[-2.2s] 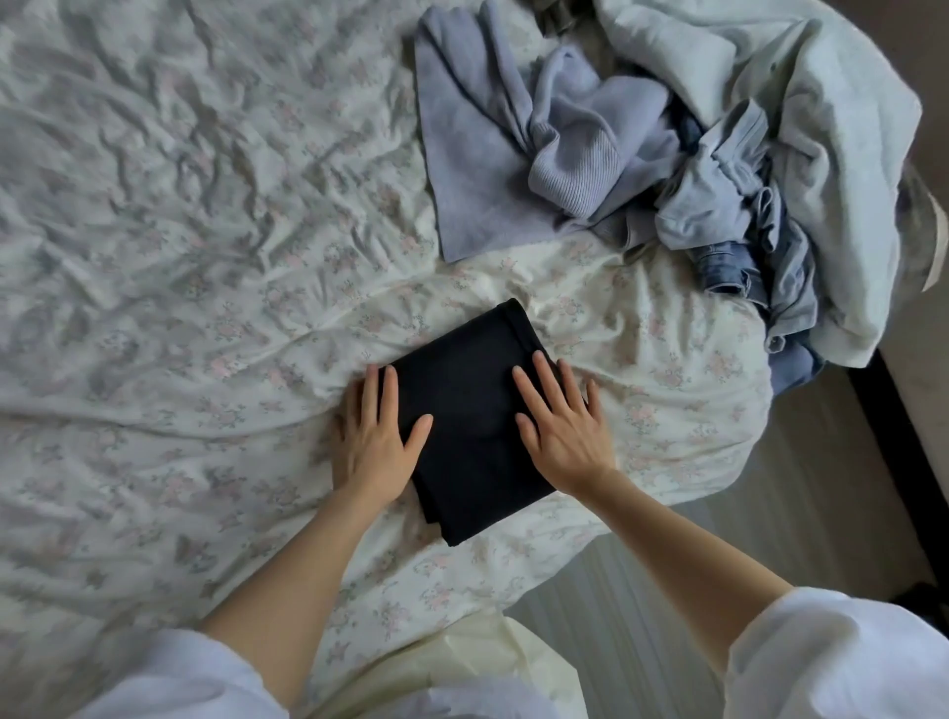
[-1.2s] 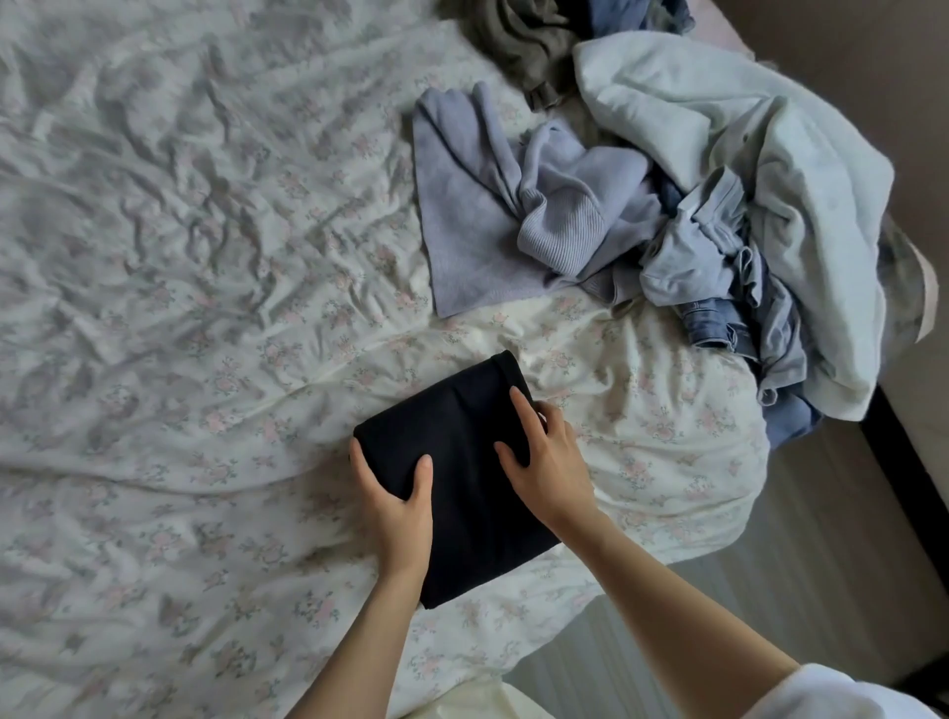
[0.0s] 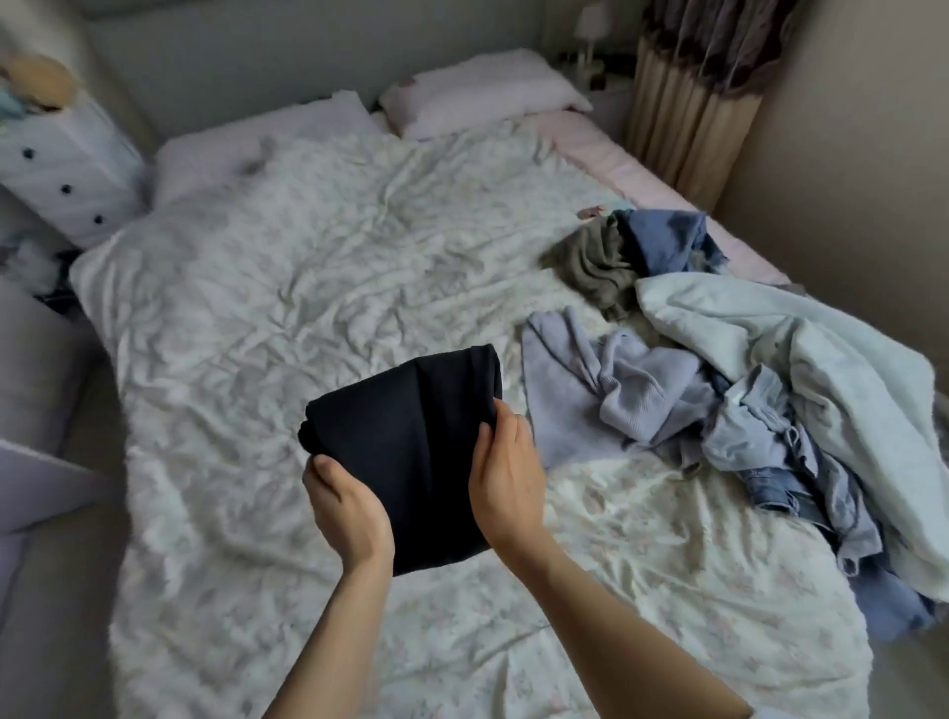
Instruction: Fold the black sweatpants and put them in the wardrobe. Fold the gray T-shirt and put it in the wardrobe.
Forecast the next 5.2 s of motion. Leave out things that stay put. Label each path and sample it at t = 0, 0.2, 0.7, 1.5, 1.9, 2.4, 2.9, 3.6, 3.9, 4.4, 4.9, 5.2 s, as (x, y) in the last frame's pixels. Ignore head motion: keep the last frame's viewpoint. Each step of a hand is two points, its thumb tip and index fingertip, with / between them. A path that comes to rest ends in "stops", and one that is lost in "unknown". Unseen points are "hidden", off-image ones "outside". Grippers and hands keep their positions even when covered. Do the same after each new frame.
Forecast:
black sweatpants: (409, 452) (220, 470) hidden hidden hidden hidden hidden hidden hidden hidden hidden hidden
left hand: (315, 460)/(317, 450) (102, 500)/(120, 477) unknown
right hand: (483, 421)/(487, 395) (322, 415)/(329, 377) outside unknown

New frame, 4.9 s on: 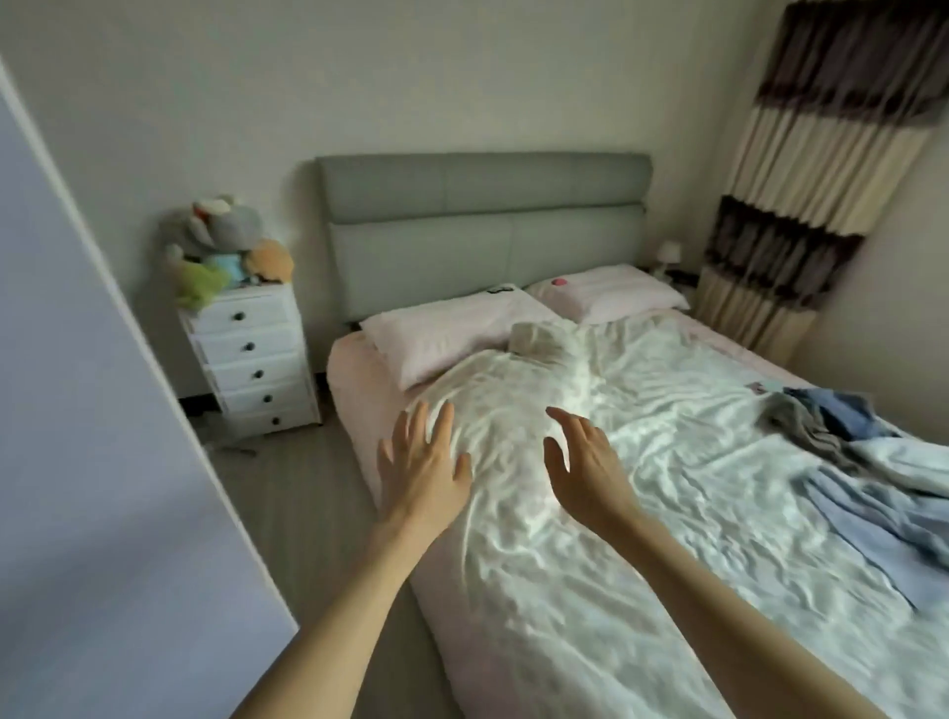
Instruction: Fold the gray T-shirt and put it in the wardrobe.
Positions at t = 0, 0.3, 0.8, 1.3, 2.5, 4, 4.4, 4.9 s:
left hand: (468, 447)/(445, 396) (739, 494)/(729, 436) outside unknown
right hand: (548, 438)/(549, 405) (848, 540)/(866, 509) outside unknown

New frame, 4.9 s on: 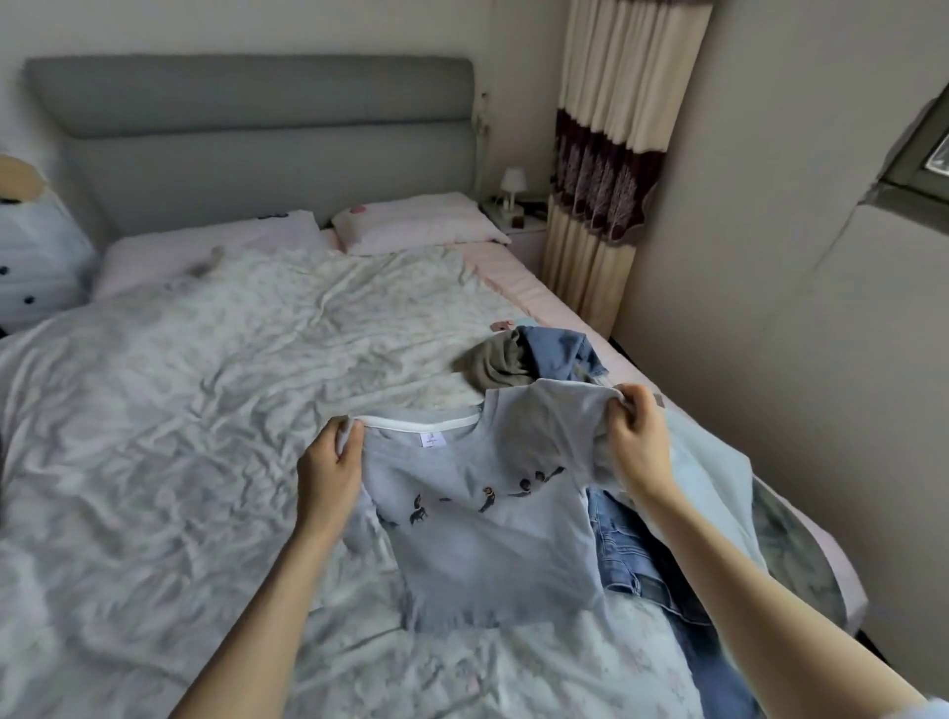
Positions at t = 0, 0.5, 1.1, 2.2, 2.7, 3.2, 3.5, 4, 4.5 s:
gray T-shirt with dog print: (489, 519) (443, 551) (496, 701) (400, 673) (400, 671) (409, 655) (410, 657) (407, 640) (411, 626)
left hand: (352, 421)/(357, 446) (324, 441)/(326, 472) (222, 603)/(240, 587) (287, 633)/(257, 625) (238, 662)/(201, 673) (402, 556)/(407, 543) (454, 561)/(460, 534) (463, 527)/(468, 503) (479, 498)/(480, 490)
right hand: (616, 400)/(605, 398) (595, 400)/(587, 398) (678, 483)/(670, 470) (459, 559)/(463, 534) (478, 533)/(483, 539) (463, 542)/(462, 545) (505, 541)/(497, 549) (487, 563)/(487, 558) (483, 548)/(483, 544)

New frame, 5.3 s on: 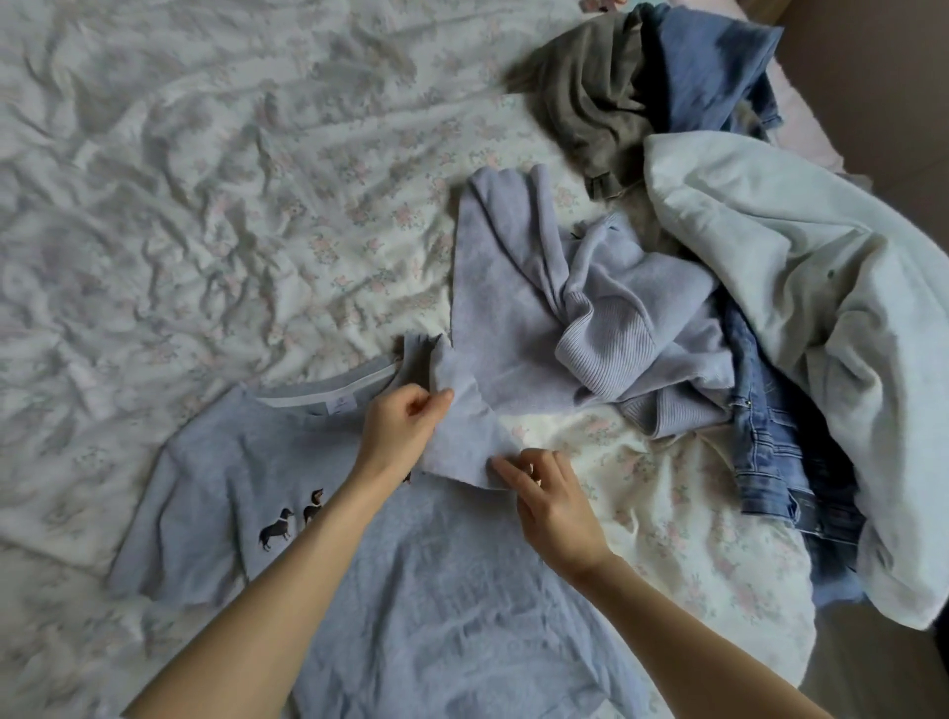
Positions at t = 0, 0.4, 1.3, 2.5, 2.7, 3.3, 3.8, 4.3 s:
gray T-shirt with dog print: (415, 556) (420, 554) (395, 573) (377, 600) (389, 594) (396, 582) (407, 580) (422, 568)
left hand: (447, 393)/(434, 420) (453, 368)/(432, 352) (344, 446)/(343, 413) (273, 562)/(274, 546) (253, 565)/(239, 537) (273, 528)/(268, 555) (291, 583)/(277, 582) (320, 642)/(304, 661)
right hand: (520, 479)/(500, 455) (524, 505)/(494, 458) (471, 535)/(465, 505) (309, 472)/(301, 489) (306, 492)/(303, 506) (323, 482)/(298, 439) (324, 541)/(287, 505) (388, 628)/(358, 578)

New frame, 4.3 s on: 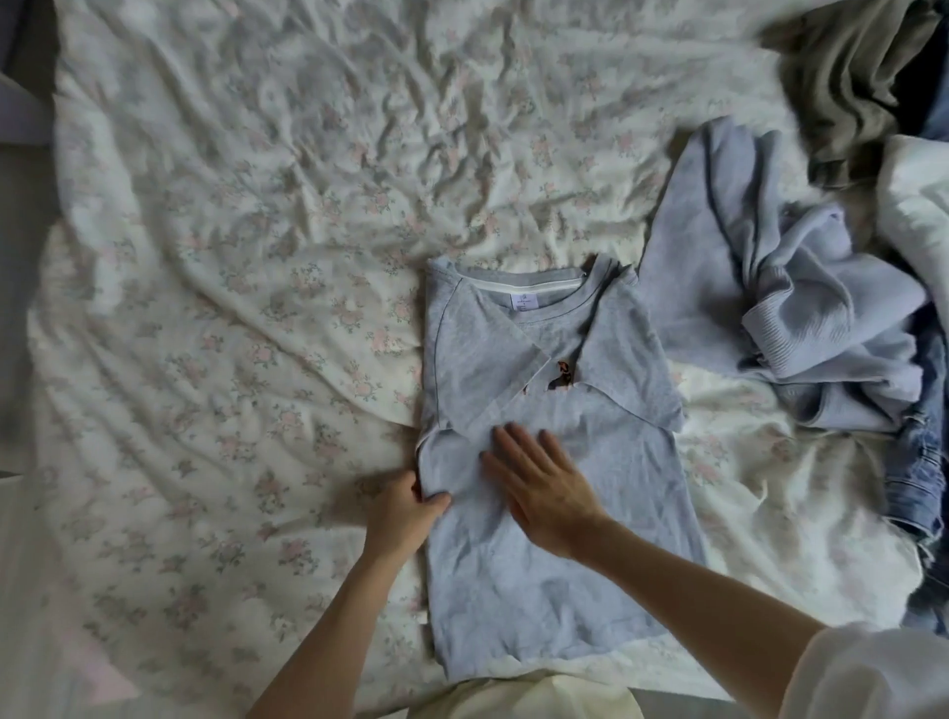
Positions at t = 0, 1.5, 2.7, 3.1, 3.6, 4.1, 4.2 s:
gray T-shirt with dog print: (541, 467) (554, 464) (554, 457) (555, 453) (584, 516) (573, 544) (570, 542)
left hand: (447, 493)/(430, 503) (504, 610)/(497, 537) (458, 308)/(443, 245) (460, 300)/(453, 282) (440, 452)/(449, 432) (475, 656)/(491, 640) (479, 662)/(492, 644)
right hand: (509, 502)/(493, 453) (676, 602)/(653, 538) (628, 299)/(619, 252) (609, 287)/(616, 286) (665, 390)/(671, 382) (714, 613)/(695, 589) (719, 617)/(699, 593)

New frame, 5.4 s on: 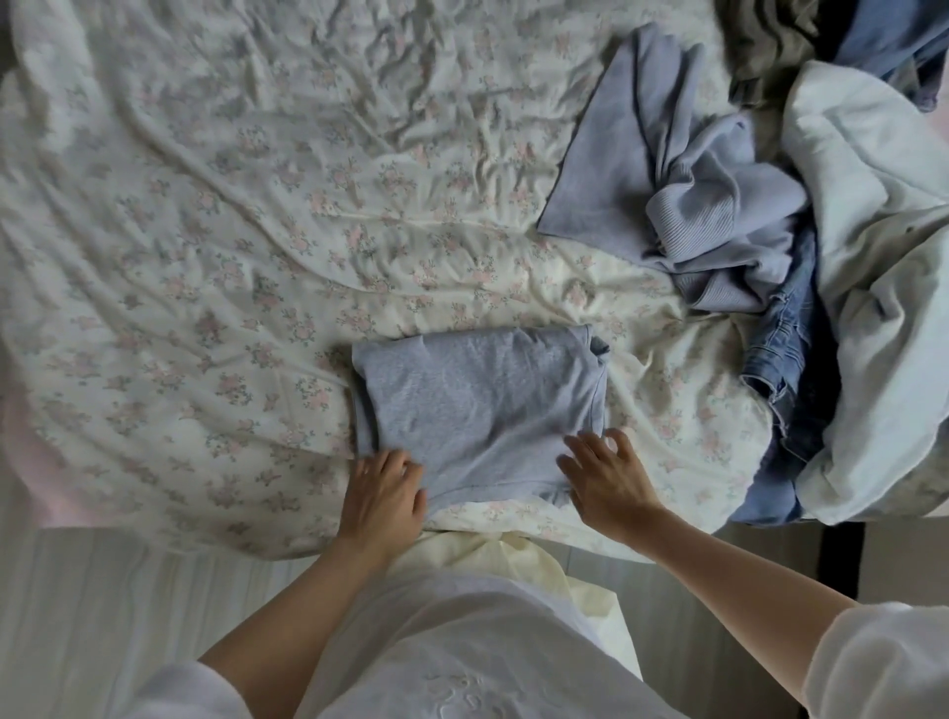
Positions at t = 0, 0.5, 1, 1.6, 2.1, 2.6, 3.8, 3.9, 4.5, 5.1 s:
gray T-shirt with dog print: (482, 415) (474, 418) (482, 415) (470, 320) (462, 280) (460, 284) (456, 281) (442, 272) (406, 276) (402, 281)
left hand: (416, 503)/(413, 483) (420, 381)/(409, 337) (389, 362)/(363, 367) (366, 241)/(357, 247) (434, 316)/(438, 282) (475, 362)/(486, 356) (413, 304)/(408, 290) (409, 285)/(414, 284) (361, 294)/(345, 305) (338, 331)/(340, 348)
right hand: (579, 497)/(571, 463) (517, 366)/(517, 323) (566, 341)/(575, 341) (594, 236)/(600, 236) (573, 303)/(583, 288) (573, 348)/(570, 361) (539, 304)/(538, 308) (497, 296)/(493, 300) (421, 296)/(409, 286) (439, 331)/(432, 292)

